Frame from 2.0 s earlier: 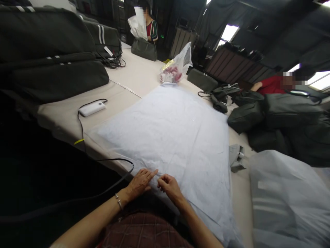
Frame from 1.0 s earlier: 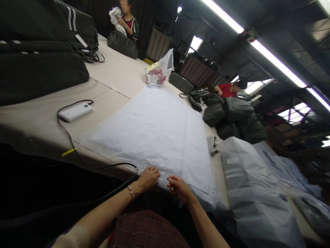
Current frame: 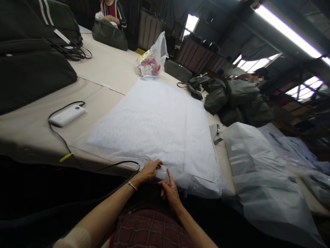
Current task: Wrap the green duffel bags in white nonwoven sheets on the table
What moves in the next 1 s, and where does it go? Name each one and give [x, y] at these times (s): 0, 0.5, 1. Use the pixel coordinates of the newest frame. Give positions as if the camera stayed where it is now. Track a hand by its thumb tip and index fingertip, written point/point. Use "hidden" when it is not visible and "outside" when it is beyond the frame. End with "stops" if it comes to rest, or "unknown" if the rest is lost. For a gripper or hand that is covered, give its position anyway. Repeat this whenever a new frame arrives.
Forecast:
left hand: [153, 172]/[162, 165] [152, 172]/[162, 165] [156, 177]/[164, 175]
right hand: [162, 181]/[168, 170] [163, 182]/[168, 173] [168, 185]/[168, 173]

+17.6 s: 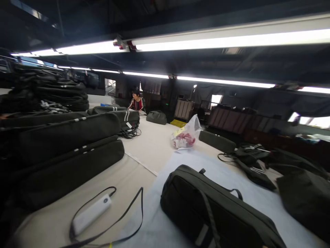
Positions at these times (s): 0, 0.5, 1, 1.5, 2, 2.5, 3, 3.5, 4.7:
green duffel bag with white stripes: [214, 212] [210, 206] [207, 203] [208, 203] [209, 203] [208, 208] [205, 201] [214, 203] [213, 211]
white hang tag with red string: hidden hidden [200, 188] [194, 189] [195, 211] [195, 211] [195, 211] [195, 211] [194, 223]

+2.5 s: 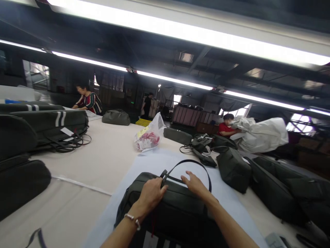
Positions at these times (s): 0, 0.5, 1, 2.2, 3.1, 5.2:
green duffel bag with white stripes: [170, 215] [167, 208] [173, 213] [173, 225] [173, 225] [168, 222]
white hang tag with red string: [151, 240] [151, 240] [151, 240] outside [152, 242] hidden
left hand: [166, 185]/[164, 187] [161, 180]/[161, 186] [161, 168]/[160, 174] outside [148, 246]/outside [164, 247]/[165, 233]
right hand: [183, 176]/[186, 172] [180, 169]/[184, 165] [179, 246]/[169, 213] outside/[171, 243] outside/[174, 241] [211, 210]/[209, 193]

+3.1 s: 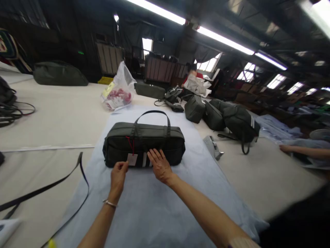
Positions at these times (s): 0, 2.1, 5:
white nonwoven sheet: [150, 189] [150, 189] [147, 129]
left hand: [129, 161]/[127, 166] [138, 156]/[139, 151] unknown
right hand: [154, 166]/[148, 154] [170, 132]/[170, 124] [159, 115]/[158, 115]

